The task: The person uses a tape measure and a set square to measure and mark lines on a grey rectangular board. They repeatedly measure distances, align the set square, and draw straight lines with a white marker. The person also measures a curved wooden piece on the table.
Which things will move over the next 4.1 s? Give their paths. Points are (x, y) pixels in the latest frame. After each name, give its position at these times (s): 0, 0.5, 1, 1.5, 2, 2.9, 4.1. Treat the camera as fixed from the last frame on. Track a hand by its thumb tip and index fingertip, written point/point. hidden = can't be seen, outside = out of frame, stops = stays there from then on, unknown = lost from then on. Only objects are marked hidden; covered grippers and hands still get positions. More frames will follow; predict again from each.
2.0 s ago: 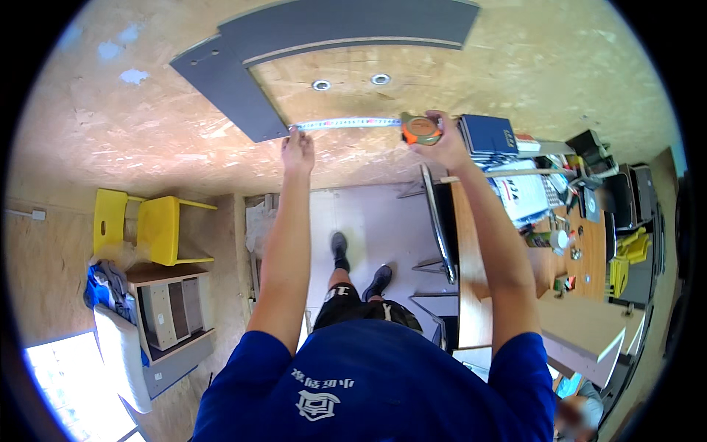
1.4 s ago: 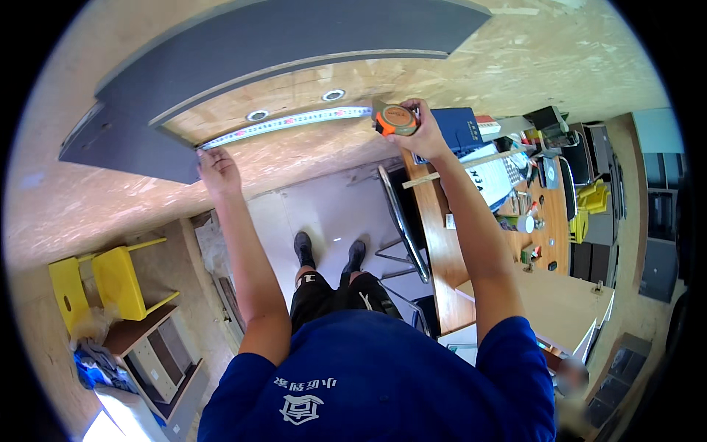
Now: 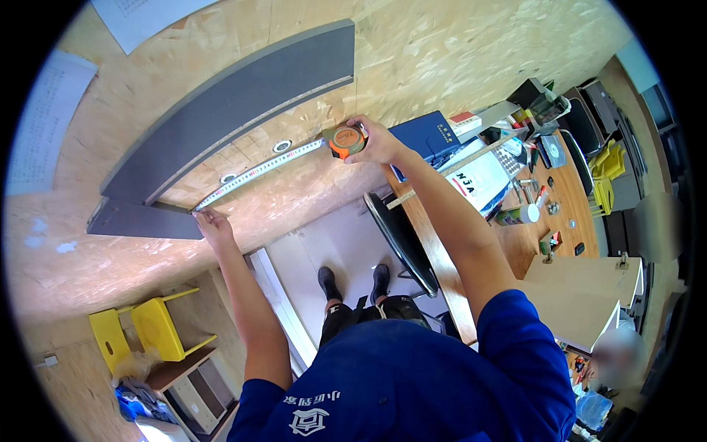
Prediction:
orange and olive tape measure: (346, 140) (333, 138) (389, 272) (390, 310) (443, 394) (474, 391) (480, 414)
left hand: (192, 213)/(198, 209) (187, 208)/(194, 212) (265, 253)/(263, 241) (375, 291)/(379, 288) (442, 357)/(443, 347) (475, 379)/(471, 379) (477, 362)/(473, 357)
right hand: (345, 165)/(344, 125) (337, 162)/(334, 125) (387, 293)/(405, 259) (382, 329)/(409, 311) (445, 399)/(445, 394) (475, 398)/(484, 387) (482, 414)/(481, 414)

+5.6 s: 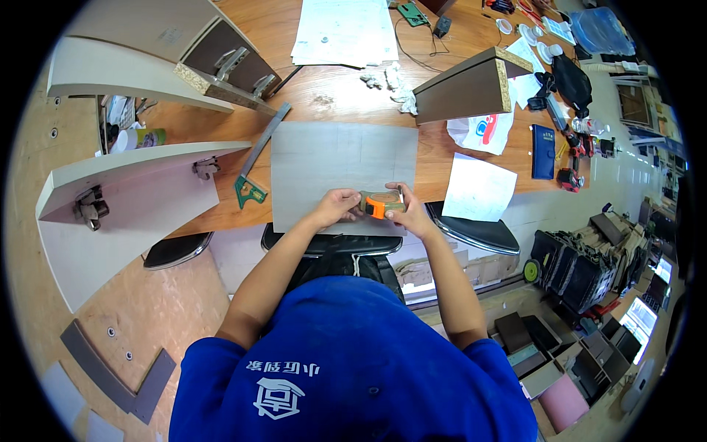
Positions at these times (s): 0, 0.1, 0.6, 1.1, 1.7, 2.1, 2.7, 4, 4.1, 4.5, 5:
orange and olive tape measure: (380, 206) (373, 207) (393, 193) (408, 187) (416, 184) (409, 181) (406, 178) (428, 182) (428, 181) stops
white marker pen: hidden hidden (414, 189) (428, 183) (435, 179) (431, 178) (427, 175) (444, 179) (444, 178) (444, 174) hidden
left hand: (357, 196)/(362, 198) (348, 198)/(353, 203) (274, 178)/(275, 184) (275, 170)/(271, 177) (271, 172)/(267, 176) (264, 170)/(261, 174) (264, 168)/(260, 173) (270, 170)/(264, 172) (268, 169)/(262, 171) (264, 169)/(258, 171) (271, 169)/(264, 171)
right hand: (384, 216)/(388, 189) (377, 219)/(378, 193) (394, 199)/(404, 182) (410, 190)/(419, 178) (419, 186)/(423, 175) (414, 184)/(416, 173) (413, 180)/(415, 169) (429, 182)/(433, 173) (429, 182)/(433, 172) (428, 178)/(437, 168) (426, 187)/(433, 167)

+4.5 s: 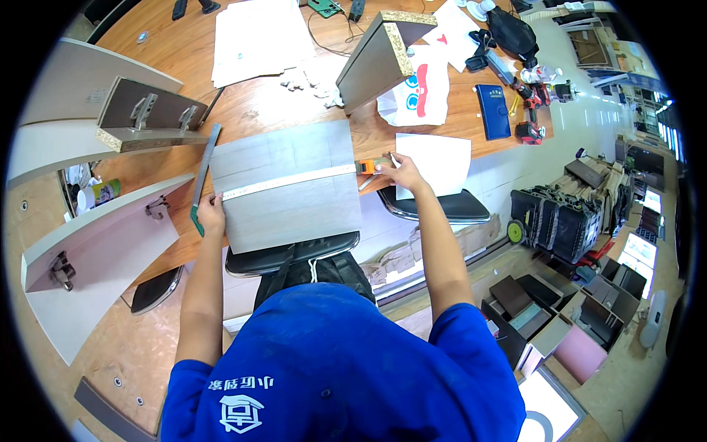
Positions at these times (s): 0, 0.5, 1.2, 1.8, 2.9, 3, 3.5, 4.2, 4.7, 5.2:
orange and olive tape measure: (371, 166) (373, 168) (373, 171) (294, 216) (287, 105) stops
grey rectangular board: (286, 186) (286, 186) (286, 186) (286, 186) (287, 188) (293, 186) (304, 188) (316, 191) (302, 221) (168, 355)
white marker pen: (392, 160) hidden hidden hidden (327, 126) (369, 169) (384, 213) (401, 258) (257, 317) (165, 345)
left hand: (218, 193)/(213, 196) (224, 191)/(219, 195) (222, 198)/(220, 197) (247, 205)/(244, 202) (233, 172)/(217, 161) (231, 174)/(217, 166) (232, 171)/(216, 158) (219, 159)/(232, 162) (208, 311)/(207, 296) (169, 393)/(172, 386)
right hand: (375, 168)/(385, 156) (375, 177)/(379, 155) (378, 183)/(380, 165) (301, 232)/(303, 206) (321, 130)/(328, 116) (360, 172)/(370, 165) (365, 215)/(377, 217) (375, 263)/(376, 250) (457, 269)/(457, 250) (173, 354)/(167, 346)

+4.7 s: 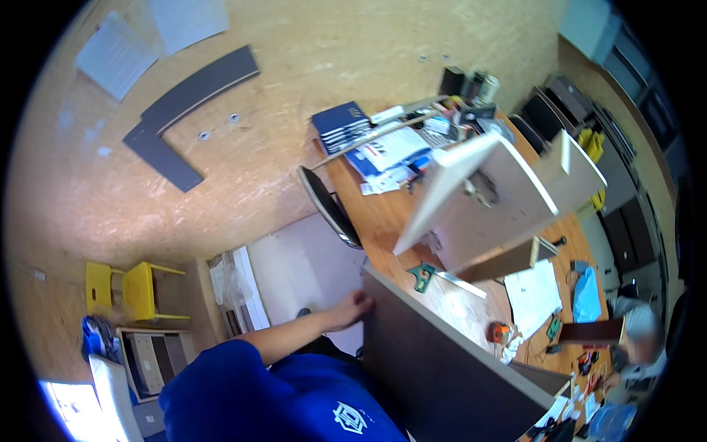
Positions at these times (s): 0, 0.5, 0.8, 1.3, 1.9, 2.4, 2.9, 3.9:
grey rectangular board: (447, 370) (254, 205) (235, 163) (253, 163) (247, 166) (229, 152) (223, 145) (237, 143)
white marker pen: (394, 357) (332, 239) (295, 169) (307, 154) (301, 156) (285, 144) (281, 132) (285, 136)
left hand: (373, 299)/(378, 295) (216, 184)/(220, 191) (192, 182)/(202, 186) (223, 218)/(230, 212) (211, 212)/(219, 204) (196, 195)/(211, 200) (191, 187)/(206, 193) (194, 182)/(207, 184)
right hand: outside (312, 239)/(316, 232) (279, 176)/(281, 174) (296, 156)/(300, 157) (293, 156)/(299, 151) (275, 144)/(285, 141) (267, 137)/(278, 132) (269, 138)/(286, 134)

